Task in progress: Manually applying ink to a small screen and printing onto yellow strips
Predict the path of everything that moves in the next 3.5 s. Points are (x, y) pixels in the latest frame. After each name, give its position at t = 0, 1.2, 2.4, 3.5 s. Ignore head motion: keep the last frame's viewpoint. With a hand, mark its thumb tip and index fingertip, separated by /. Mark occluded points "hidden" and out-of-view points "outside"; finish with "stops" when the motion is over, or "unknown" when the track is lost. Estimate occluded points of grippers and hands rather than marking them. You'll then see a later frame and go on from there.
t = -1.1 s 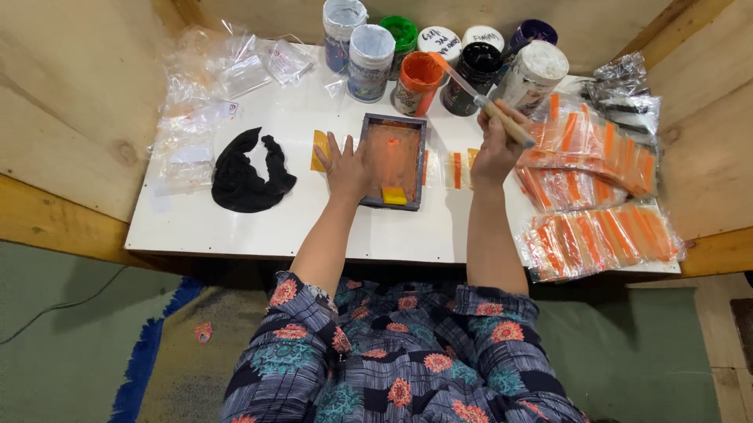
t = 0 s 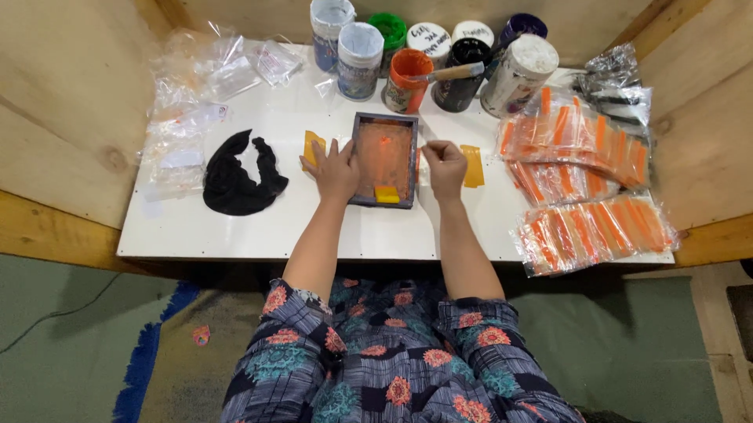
small yellow squeegee: (387, 194) (387, 194) (381, 189) (394, 127)
right hand: (422, 147)/(429, 141) (475, 142)/(441, 130) (381, 196)/(383, 188) (399, 127)/(394, 125)

